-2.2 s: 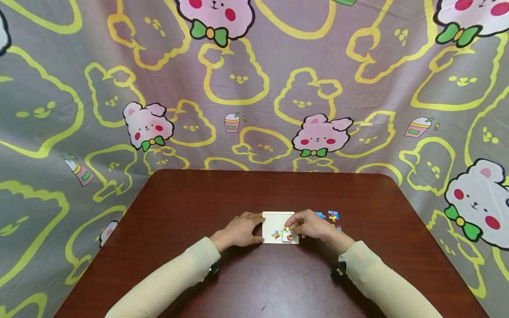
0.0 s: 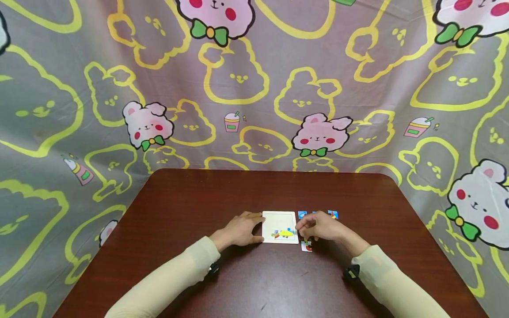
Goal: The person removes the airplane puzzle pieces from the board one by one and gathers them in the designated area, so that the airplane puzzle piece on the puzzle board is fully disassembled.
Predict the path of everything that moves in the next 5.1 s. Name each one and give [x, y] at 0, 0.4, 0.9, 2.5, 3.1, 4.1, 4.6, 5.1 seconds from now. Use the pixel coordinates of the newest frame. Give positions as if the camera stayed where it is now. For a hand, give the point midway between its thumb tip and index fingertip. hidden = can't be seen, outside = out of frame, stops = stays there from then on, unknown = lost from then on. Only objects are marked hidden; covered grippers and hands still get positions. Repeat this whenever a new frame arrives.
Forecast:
multicolored puzzle piece with yellow tabs: [278, 234] [278, 234] [278, 234] [279, 234] [278, 235] [292, 236] [307, 237] [316, 239]
right hand: [300, 234] [294, 232] [285, 231] [281, 232] [280, 232] [294, 232] [307, 233] [316, 235]

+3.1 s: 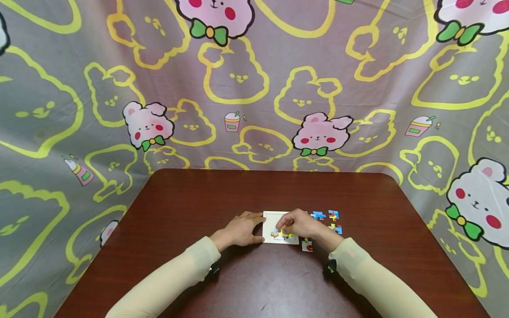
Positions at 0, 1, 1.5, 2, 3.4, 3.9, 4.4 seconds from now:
multicolored puzzle piece with yellow tabs: [278, 235] [292, 235] [307, 237] [316, 239] [322, 243] stops
right hand: [280, 232] [294, 232] [308, 233] [317, 235] [321, 237] [311, 230] [300, 229]

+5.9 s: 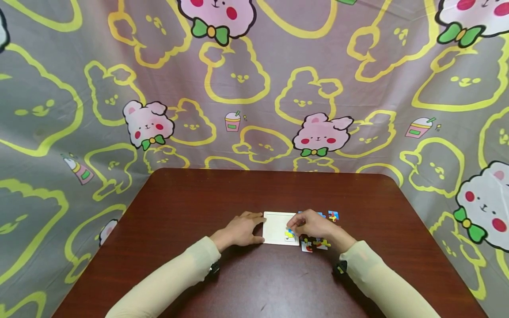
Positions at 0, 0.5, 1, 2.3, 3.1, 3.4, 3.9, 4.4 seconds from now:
yellow, blue and white corner puzzle piece: [289, 234] [290, 235] [290, 234] [290, 235] [309, 236] [318, 237] [330, 238] [336, 241]
right hand: [291, 231] [292, 233] [292, 232] [292, 231] [309, 231] [318, 231] [330, 233] [336, 236]

